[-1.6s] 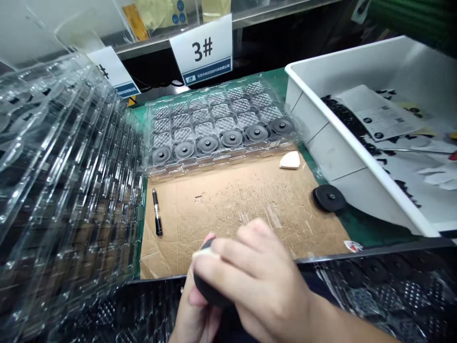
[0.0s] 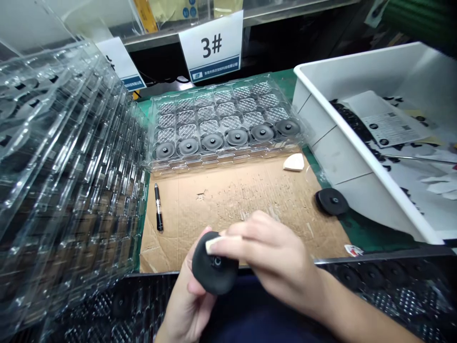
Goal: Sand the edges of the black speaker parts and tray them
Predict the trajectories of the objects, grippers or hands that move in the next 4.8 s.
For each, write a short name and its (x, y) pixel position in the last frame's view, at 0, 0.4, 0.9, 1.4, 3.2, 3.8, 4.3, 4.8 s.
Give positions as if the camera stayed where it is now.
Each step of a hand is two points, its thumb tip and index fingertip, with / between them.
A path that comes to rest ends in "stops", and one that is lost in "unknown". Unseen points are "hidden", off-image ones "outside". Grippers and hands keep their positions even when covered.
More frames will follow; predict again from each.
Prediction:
black speaker part: (215, 263) (213, 261) (210, 260) (207, 259) (229, 276) hidden hidden hidden
white wedge sanding sponge: (214, 245) (247, 250) (199, 285) (216, 231) (246, 227) (228, 296) (221, 258) (217, 233)
left hand: (196, 266)/(208, 232) (181, 272)/(204, 231) unknown
right hand: (241, 245)/(217, 247) (250, 242)/(241, 239) (229, 267)/(209, 264) (228, 237)/(212, 235) (256, 229)/(237, 227) (266, 289)/(237, 287) (251, 260)/(228, 264) (240, 235)/(218, 241)

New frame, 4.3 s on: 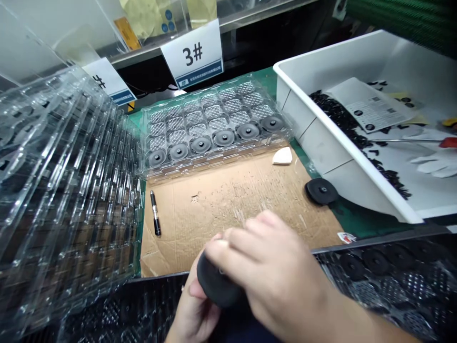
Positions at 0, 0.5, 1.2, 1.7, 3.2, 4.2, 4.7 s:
black speaker part: hidden hidden (201, 252) (205, 248) (211, 256) (210, 251) (213, 254)
white wedge sanding sponge: (198, 254) (197, 232) (184, 251) (189, 249) (196, 239) (241, 234) (211, 265)
right hand: (224, 254)/(207, 260) (217, 232)/(199, 239) (222, 247)/(194, 254) (227, 241)/(202, 242) (216, 237)/(196, 247) (246, 230)/(238, 224) (215, 266)/(194, 260)

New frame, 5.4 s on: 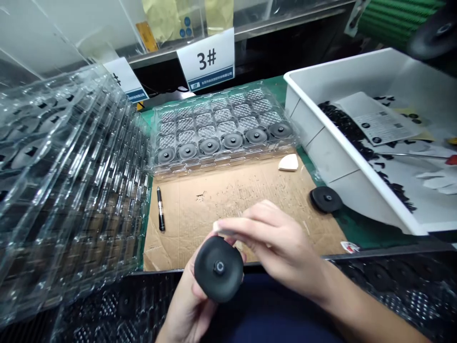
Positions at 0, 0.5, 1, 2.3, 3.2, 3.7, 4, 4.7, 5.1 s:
black speaker part: (218, 270) (230, 292) outside outside (222, 342) outside (225, 336) (208, 243) (208, 241)
white wedge sanding sponge: (221, 229) (274, 244) (242, 307) (272, 320) (283, 297) outside (243, 304) (256, 218) (257, 211)
left hand: (211, 283)/(215, 233) (207, 314)/(219, 263) outside/(221, 292) outside/(217, 327) outside/(219, 319) outside/(225, 325) outside/(213, 285) (191, 256)/(201, 219) (193, 255)/(200, 217)
right hand: (241, 237)/(218, 231) (288, 256)/(270, 238) outside outside/(259, 321) outside/(274, 324) outside outside (267, 223)/(261, 211) (249, 216)/(255, 207)

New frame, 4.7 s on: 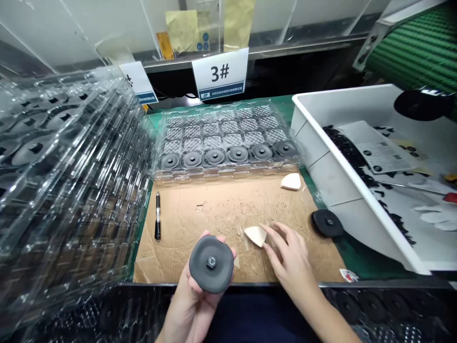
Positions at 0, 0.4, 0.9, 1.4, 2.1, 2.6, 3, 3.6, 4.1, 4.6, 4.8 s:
black speaker part: (211, 264) (211, 262) (212, 274) (207, 272) (234, 276) (236, 290) (244, 310) (248, 275) (250, 278) (247, 277) (248, 280)
white wedge sanding sponge: (256, 235) (258, 227) (242, 274) (238, 291) (245, 241) stops
left hand: (193, 278)/(204, 235) (195, 276)/(204, 233) (199, 291)/(204, 242) (199, 287)/(200, 241) (242, 292)/(200, 248) (244, 311)/(208, 237) outside/(226, 240) (253, 299)/(223, 243) (247, 292)/(255, 288) (252, 295)/(230, 255) (253, 303)/(226, 243)
right hand: (268, 243)/(262, 229) (250, 232)/(256, 223) (263, 287)/(228, 283) (256, 300)/(228, 291) (260, 257)/(253, 246) (251, 300)/(243, 285) (259, 328)/(258, 313) (273, 286)/(266, 285) (274, 285)/(275, 291) (269, 284)/(270, 291) (270, 296)/(262, 289)

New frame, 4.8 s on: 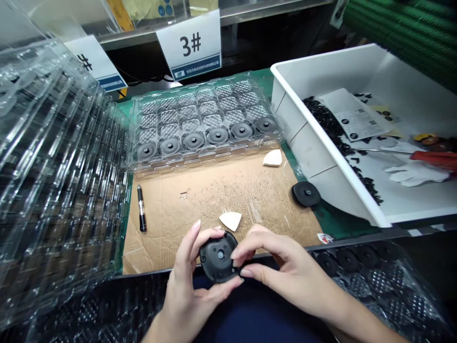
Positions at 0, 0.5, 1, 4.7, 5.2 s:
black speaker part: (221, 257) (224, 265) (228, 277) hidden hidden
black speaker part: hidden hidden hidden (260, 203) (225, 242)
left hand: (229, 276)/(195, 225) (236, 292)/(207, 224) (243, 315)/(216, 226) unknown
right hand: (244, 268)/(233, 263) (241, 284)/(229, 272) (242, 286)/(232, 284) (286, 187)/(246, 190) (233, 218)/(211, 225)

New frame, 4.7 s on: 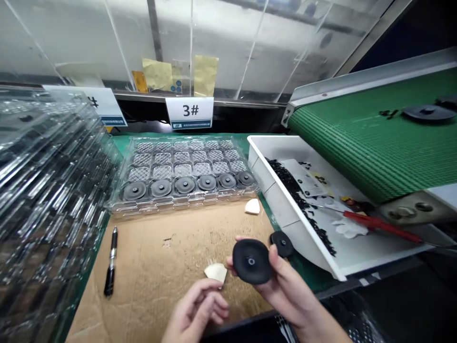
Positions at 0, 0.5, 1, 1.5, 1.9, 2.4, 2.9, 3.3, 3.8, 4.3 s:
white wedge sanding sponge: (216, 273) (216, 273) (216, 273) (209, 287) outside (211, 309) (176, 328) (209, 294) (176, 323) (185, 317)
black speaker part: (251, 261) (218, 308) (206, 328) (162, 308) (176, 310) (202, 339) outside outside outside outside
right hand: (272, 247)/(238, 245) (226, 277)/(202, 285) (212, 289)/(196, 281) (211, 288)/(203, 279) (185, 333)/(164, 328) (222, 324)/(199, 318) (202, 319)/(180, 317) (215, 302)/(205, 300) outside/(175, 332) (212, 310)/(187, 318)

